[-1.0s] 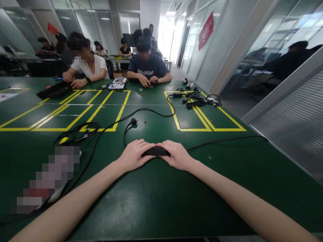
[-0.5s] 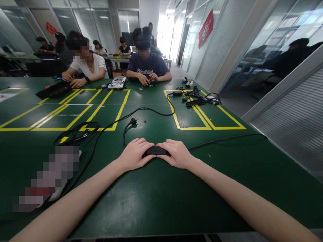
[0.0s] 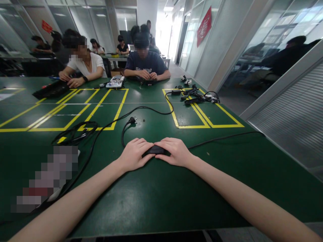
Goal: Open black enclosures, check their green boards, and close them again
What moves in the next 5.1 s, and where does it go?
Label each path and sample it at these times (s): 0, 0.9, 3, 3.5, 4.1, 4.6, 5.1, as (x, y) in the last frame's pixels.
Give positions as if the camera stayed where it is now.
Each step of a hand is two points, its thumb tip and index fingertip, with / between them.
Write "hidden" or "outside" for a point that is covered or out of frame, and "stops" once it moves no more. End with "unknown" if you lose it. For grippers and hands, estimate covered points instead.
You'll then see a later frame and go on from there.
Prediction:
black enclosure base shell: (155, 152) (152, 151) (230, 121) (229, 124) (228, 127) (225, 126) (205, 140)
black enclosure lid: (155, 148) (152, 147) (230, 117) (231, 119) (232, 121) hidden hidden
green circuit board with power cord: hidden hidden hidden hidden (227, 124) (233, 121) (209, 133)
right hand: (155, 156)/(153, 147) (156, 153)/(151, 144) (227, 120)/(231, 116) unknown

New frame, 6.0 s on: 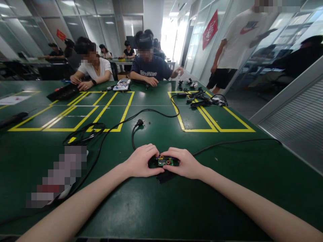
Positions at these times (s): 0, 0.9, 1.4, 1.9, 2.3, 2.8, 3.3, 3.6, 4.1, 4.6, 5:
black enclosure base shell: (165, 175) (166, 174) (165, 162) (167, 160) (167, 160) (167, 160) (167, 160) (167, 160) (167, 160) (167, 155) (167, 156)
green circuit board with power cord: (165, 161) (165, 158) (165, 152) (164, 151) (164, 150) (165, 150) (165, 148) (166, 149) (168, 159) (166, 153) (167, 154)
left hand: (164, 170)/(157, 162) (163, 164)/(163, 149) (157, 152)/(158, 150) (157, 152)/(160, 145) (158, 154)/(159, 145) (155, 149)/(158, 143) (155, 148)/(156, 149) (155, 149)/(156, 150) (156, 156)/(157, 157) (155, 152)/(156, 154) (156, 153)/(157, 154)
right hand: (163, 167)/(160, 159) (166, 163)/(162, 153) (170, 154)/(165, 148) (169, 154)/(164, 148) (173, 154)/(167, 146) (174, 152)/(168, 146) (178, 148)/(177, 150) (178, 151)/(176, 149) (181, 155)/(179, 156) (179, 151)/(177, 152) (179, 152)/(177, 152)

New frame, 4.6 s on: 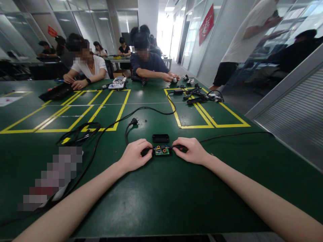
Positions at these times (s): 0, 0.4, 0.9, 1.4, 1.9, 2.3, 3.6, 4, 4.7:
black enclosure lid: (161, 138) (161, 138) (161, 138) (161, 138) (160, 138) (160, 138) (161, 140) (161, 141) (162, 147)
left hand: (150, 150)/(152, 152) (151, 150)/(153, 151) (152, 151)/(155, 152) (151, 148)/(152, 150) (151, 148)/(153, 141) (155, 154)/(156, 142) (154, 154)/(157, 146) (154, 154)/(155, 148) (153, 154)/(155, 145)
right hand: (174, 148)/(173, 149) (175, 149)/(173, 149) (172, 156)/(172, 152) (170, 151)/(170, 148) (169, 146)/(165, 139) (168, 144)/(163, 143) (169, 140)/(165, 136) (169, 140)/(165, 139) (169, 144)/(166, 146)

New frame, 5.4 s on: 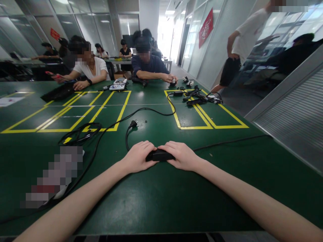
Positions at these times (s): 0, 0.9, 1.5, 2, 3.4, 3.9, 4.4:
black enclosure base shell: (161, 157) (161, 156) (161, 158) (160, 156) (160, 153) (194, 136) (219, 124)
black enclosure lid: (161, 153) (161, 152) (161, 155) (160, 153) (160, 149) (194, 133) (219, 121)
left hand: (157, 160)/(154, 155) (160, 158)/(160, 150) (162, 161)/(160, 152) (161, 155)/(160, 154) (159, 154)/(160, 144) (159, 159)/(161, 159) (159, 160)/(161, 161)
right hand: (166, 157)/(157, 150) (161, 158)/(160, 152) (163, 161)/(160, 153) (167, 154)/(162, 156) (166, 156)/(156, 146) unknown

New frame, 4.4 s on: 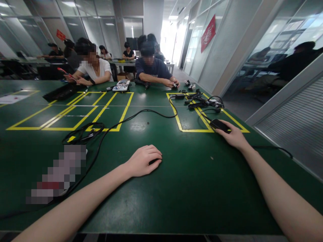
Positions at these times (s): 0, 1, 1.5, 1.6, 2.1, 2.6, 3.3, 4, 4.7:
black enclosure base shell: (221, 128) hidden hidden (228, 129) (227, 128) (225, 128) (222, 127) (199, 146) (166, 172)
black enclosure lid: (221, 124) hidden hidden (230, 125) hidden hidden hidden hidden (164, 150)
green circuit board with power cord: hidden hidden hidden (226, 127) (230, 125) (227, 126) (230, 125) (202, 140) (167, 159)
left hand: (161, 160)/(162, 162) (161, 161)/(162, 163) (161, 161)/(162, 163) (161, 161)/(162, 163) (161, 161)/(162, 163) (161, 161)/(162, 163) (161, 161)/(162, 163) (161, 161)/(162, 163) (163, 164)/(165, 155)

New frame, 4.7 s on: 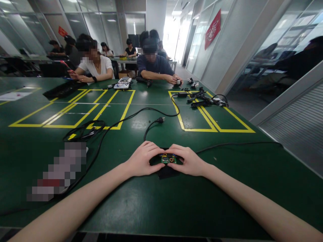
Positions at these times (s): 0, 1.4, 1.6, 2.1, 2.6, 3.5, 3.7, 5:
black enclosure base shell: (167, 172) (166, 167) (165, 163) (164, 159) (165, 159) (165, 159) (165, 159) (164, 153)
black enclosure lid: (166, 150) (163, 142) stops
green circuit board with power cord: (169, 159) (164, 152) (164, 152) (164, 149) (164, 147) (165, 157) (164, 157) (164, 151)
left hand: (164, 164)/(167, 155) (157, 151)/(162, 150) (157, 150)/(160, 148) (156, 148)/(159, 147) (154, 146)/(157, 146) (153, 156)/(154, 157) (153, 156)/(154, 156) (157, 154)/(159, 145)
right hand: (168, 163)/(162, 155) (169, 160)/(163, 146) (168, 156)/(163, 148) (168, 153)/(163, 147) (177, 149)/(178, 150) (179, 157)/(178, 159) (178, 157)/(176, 158) (172, 144)/(170, 141)

